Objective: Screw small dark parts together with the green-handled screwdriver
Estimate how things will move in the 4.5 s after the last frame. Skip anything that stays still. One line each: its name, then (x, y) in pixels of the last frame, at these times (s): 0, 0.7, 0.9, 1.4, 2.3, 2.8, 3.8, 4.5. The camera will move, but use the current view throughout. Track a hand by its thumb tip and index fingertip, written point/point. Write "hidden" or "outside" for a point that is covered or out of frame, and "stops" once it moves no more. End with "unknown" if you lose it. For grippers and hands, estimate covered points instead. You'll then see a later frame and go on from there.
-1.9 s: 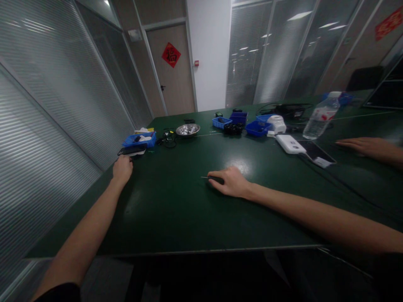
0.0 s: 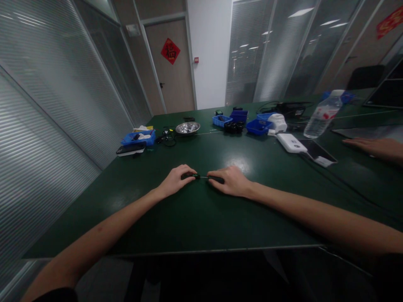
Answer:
small black plastic part: (193, 175) (193, 176) (193, 177) (194, 180) (194, 179) (195, 180) (154, 161) hidden
left hand: (194, 179)/(197, 175) (194, 180)/(199, 177) (194, 180)/(199, 177) (198, 185)/(203, 181) (197, 182)/(201, 180) (195, 183)/(203, 179) (158, 163)/(161, 160) unknown
right hand: (211, 182)/(206, 176) (210, 182)/(205, 176) (210, 183)/(205, 178) (209, 186)/(203, 179) (213, 175)/(213, 171) stops

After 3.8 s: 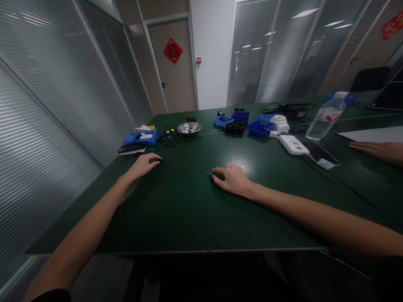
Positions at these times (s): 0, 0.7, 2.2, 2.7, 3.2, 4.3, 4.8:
small black plastic part: (155, 160) hidden (124, 159) hidden hidden (193, 178) (193, 179)
right hand: (214, 177)/(212, 172) (214, 177)/(212, 173) (214, 178)/(212, 174) (214, 177)/(211, 173) (214, 178)/(211, 173) (212, 181)/(208, 176) (212, 184)/(206, 180)

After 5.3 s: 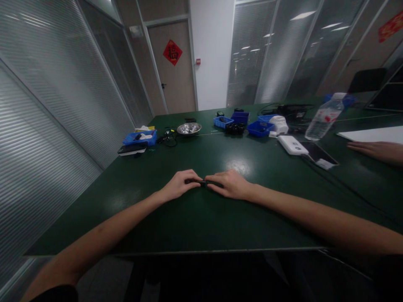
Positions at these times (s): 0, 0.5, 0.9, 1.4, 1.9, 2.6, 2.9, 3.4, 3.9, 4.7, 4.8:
green-handled screwdriver: (213, 183) (215, 178) stops
small black plastic part: (195, 181) (196, 182) (195, 183) (189, 176) (153, 162) (128, 163) stops
left hand: (200, 185)/(204, 183) (200, 186)/(205, 173) (200, 187)/(200, 184) (190, 180)/(195, 176) (155, 165)/(155, 163) (129, 167)/(128, 165) (127, 167)/(126, 164) (129, 166)/(125, 168) (128, 165)/(127, 162) stops
right hand: (211, 187)/(205, 181) (212, 181)/(208, 175) (214, 176)/(213, 172) stops

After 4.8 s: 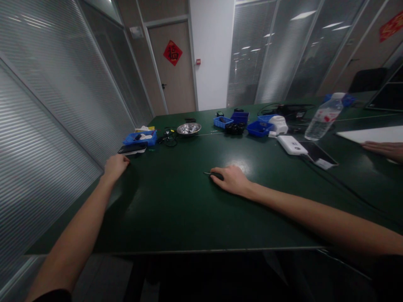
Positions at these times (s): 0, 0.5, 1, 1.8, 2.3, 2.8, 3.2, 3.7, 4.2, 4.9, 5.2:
small black plastic part: (127, 163) (127, 163) (126, 165) (129, 163) (131, 161) (132, 161) (132, 161) (133, 162) (195, 175) (195, 178) (195, 179)

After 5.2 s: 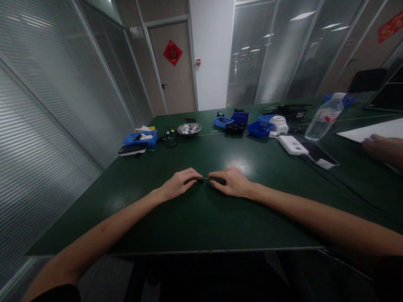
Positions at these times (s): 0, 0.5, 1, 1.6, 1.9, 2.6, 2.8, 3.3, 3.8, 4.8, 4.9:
small black plastic part: (196, 180) (196, 180) (199, 180) (195, 180) (195, 180) (197, 181) (198, 181) (199, 182) (198, 183) (194, 179) (184, 171)
left hand: (196, 182)/(204, 179) (196, 182)/(204, 179) (197, 183)/(205, 179) (195, 182)/(203, 181) (194, 182)/(202, 181) (195, 183)/(204, 180) (196, 183)/(204, 180) (198, 185)/(207, 177) (199, 187)/(208, 182) (194, 183)/(201, 179) (183, 175)/(189, 171)
right hand: (213, 183)/(207, 178) (212, 184)/(207, 179) (211, 185)/(205, 180) (212, 184)/(206, 178) (212, 184)/(207, 179) (211, 186)/(205, 180) (210, 186)/(205, 179) (211, 182)/(206, 176) (213, 176)/(212, 172) stops

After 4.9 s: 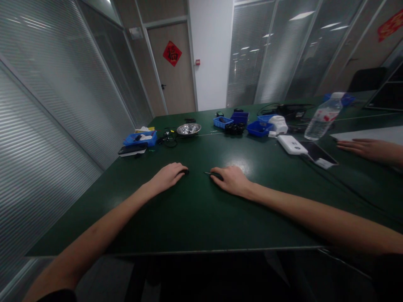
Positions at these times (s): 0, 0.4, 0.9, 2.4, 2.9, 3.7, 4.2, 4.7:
small black plastic part: (184, 171) (152, 163) (126, 165) hidden hidden (118, 167) stops
left hand: (183, 175)/(188, 171) (151, 167)/(153, 163) (126, 169)/(126, 167) unknown

